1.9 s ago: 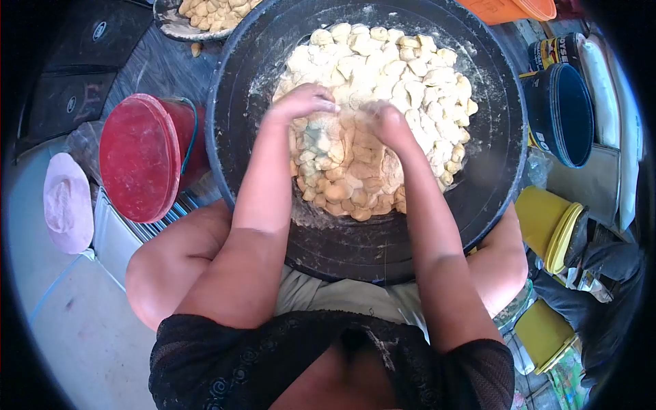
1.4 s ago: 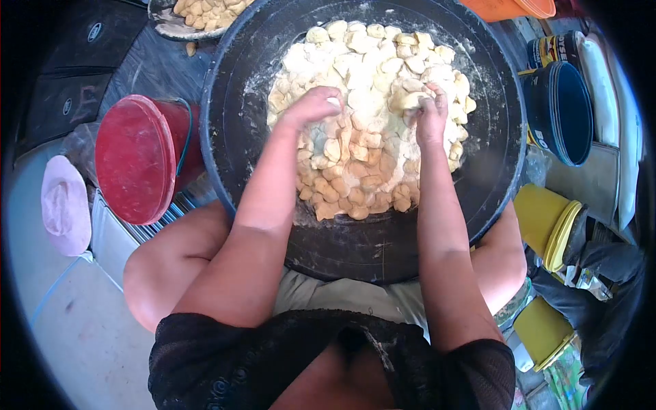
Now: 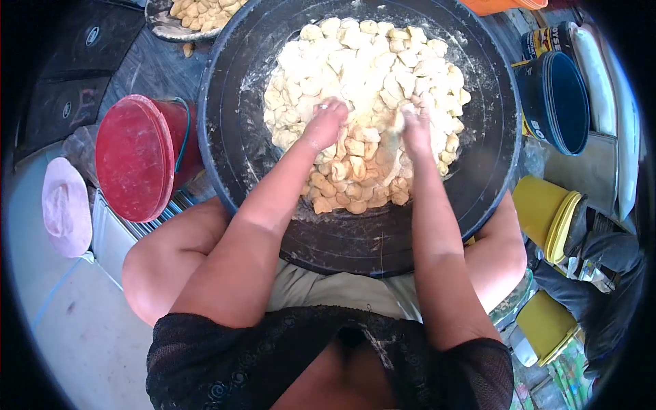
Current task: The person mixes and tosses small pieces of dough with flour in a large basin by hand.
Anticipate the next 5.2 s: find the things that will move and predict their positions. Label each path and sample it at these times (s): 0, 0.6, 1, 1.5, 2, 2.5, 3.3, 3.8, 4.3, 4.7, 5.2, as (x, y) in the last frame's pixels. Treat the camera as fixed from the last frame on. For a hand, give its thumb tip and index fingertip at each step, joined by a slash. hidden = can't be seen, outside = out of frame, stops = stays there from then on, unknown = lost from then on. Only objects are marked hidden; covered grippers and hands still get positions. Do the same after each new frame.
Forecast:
floured dough pieces: (365, 113) (364, 115) (364, 115) (363, 116) (362, 115) (362, 114) (360, 112) (360, 110) (353, 108) (355, 110) (362, 111)
left hand: (336, 125)/(346, 112) (332, 120)/(335, 107) (325, 142)/(322, 129) (325, 165)/(328, 147) (324, 145)/(332, 132) (308, 155)/(322, 135) (297, 114)/(307, 103) (294, 116)/(295, 105) (289, 96)/(302, 89) (285, 72)/(287, 72) (323, 167)/(315, 149)
right hand: (396, 110)/(396, 104) (361, 142)/(356, 128) (385, 110)/(382, 103) (343, 192)/(338, 181) (368, 123)/(370, 112) (332, 112)/(329, 94) (344, 102)/(342, 93) (307, 123)/(315, 108) (310, 112)/(311, 102) (305, 104)/(318, 90) (342, 169)/(343, 135)

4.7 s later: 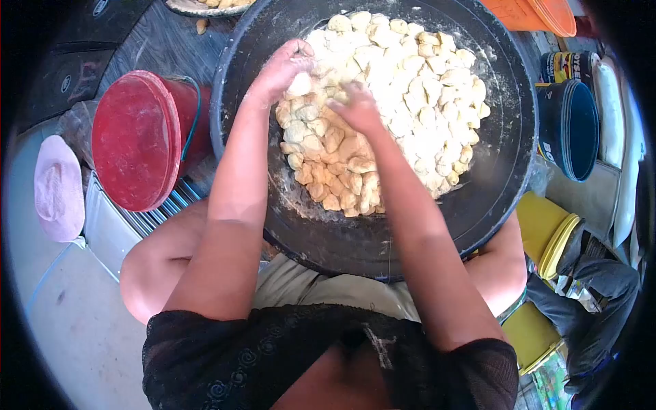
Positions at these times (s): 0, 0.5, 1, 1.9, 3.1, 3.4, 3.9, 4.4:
left hand: (316, 63)/(316, 63) (337, 165)/(331, 145) (309, 108)/(292, 96) (326, 111)/(317, 101) (328, 69)/(317, 53) (320, 65)/(307, 55) (314, 72)/(297, 61) (317, 74)/(303, 72)
right hand: (328, 99)/(341, 85) (359, 170)/(364, 135) (354, 217)/(350, 193) (348, 70)/(351, 63) (377, 37)/(383, 18) (323, 62)/(316, 50) (333, 46)/(336, 26) (341, 90)/(340, 78)

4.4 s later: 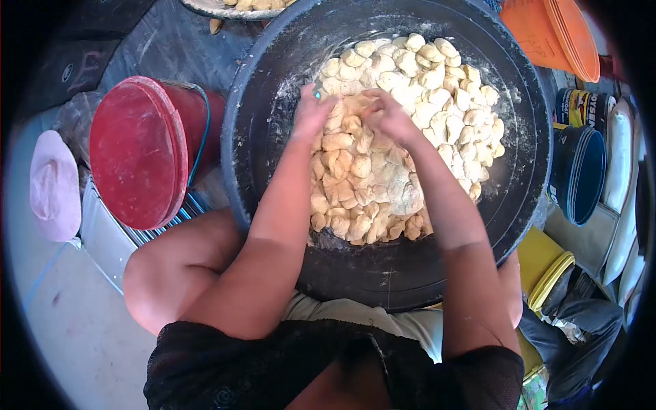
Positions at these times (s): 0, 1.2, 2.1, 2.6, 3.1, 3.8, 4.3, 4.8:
floured dough pieces: (404, 137) (418, 197) (400, 144) (404, 143) (405, 143) (405, 145) (403, 142) (406, 147)
left hand: (338, 96)/(322, 90) (344, 151)/(344, 147) (347, 157)/(336, 138) (324, 120)/(320, 110) (320, 108)/(313, 96) (321, 110)/(314, 103) (320, 106)/(315, 102) (325, 153)/(313, 142)
right hand: (363, 121)/(363, 106) (382, 208)/(383, 174) (361, 189)/(358, 149) (349, 113)/(346, 98) (341, 131)/(351, 108) (350, 150)/(355, 133) (330, 147)/(329, 135) (328, 174)/(336, 147)

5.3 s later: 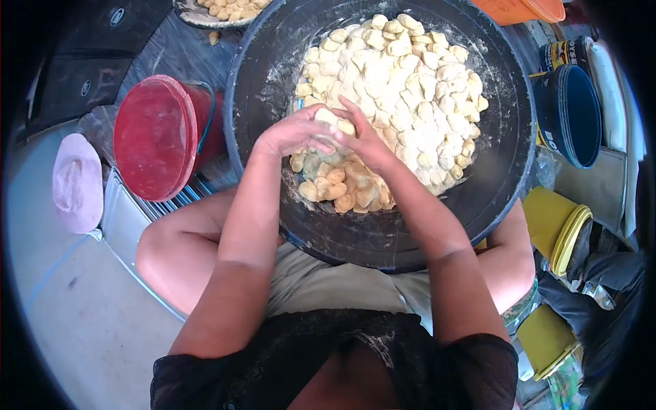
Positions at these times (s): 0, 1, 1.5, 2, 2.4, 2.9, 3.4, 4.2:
left hand: (327, 123)/(334, 113) (323, 110)/(319, 103) (321, 104)/(306, 95) (355, 200)/(346, 179) (347, 150)/(325, 133) (316, 111)/(307, 109) (318, 108)/(302, 102) (334, 212)/(335, 159)
right hand: (334, 132)/(331, 121) (339, 121)/(339, 101) (319, 132)/(328, 111) (353, 134)/(374, 106) (377, 203)/(390, 167) (328, 199)/(335, 169) (306, 204)/(315, 176) (361, 220)/(361, 181)

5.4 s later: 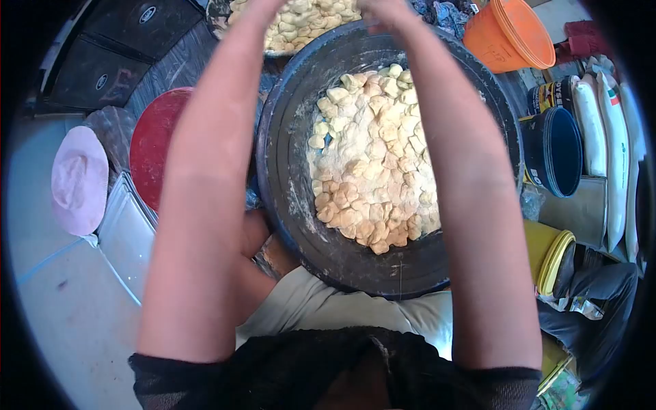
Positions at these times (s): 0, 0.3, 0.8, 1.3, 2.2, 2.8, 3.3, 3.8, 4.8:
floured dough pieces: (381, 157) (394, 153) (396, 159) (395, 159) (398, 156) (398, 166) (396, 157) stops

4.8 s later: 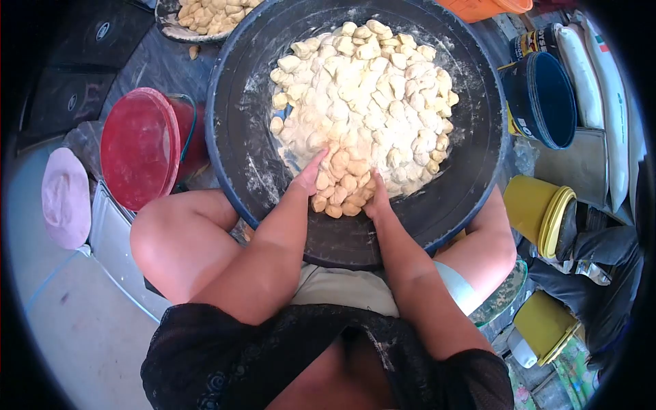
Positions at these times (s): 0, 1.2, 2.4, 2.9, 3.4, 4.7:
floured dough pieces: (363, 114) (365, 125) (360, 112) (354, 109) (350, 103) (349, 106)
left hand: (327, 147)/(344, 157) (345, 134)/(341, 133) (267, 131)/(263, 95) (247, 79)/(249, 48) (245, 47)/(237, 17) (245, 46)/(238, 17)
right hand: (378, 169)/(365, 172) (349, 142)/(341, 137) (309, 185)/(303, 166) (298, 139)/(296, 123) (292, 126)/(286, 110) (279, 96)/(280, 71)

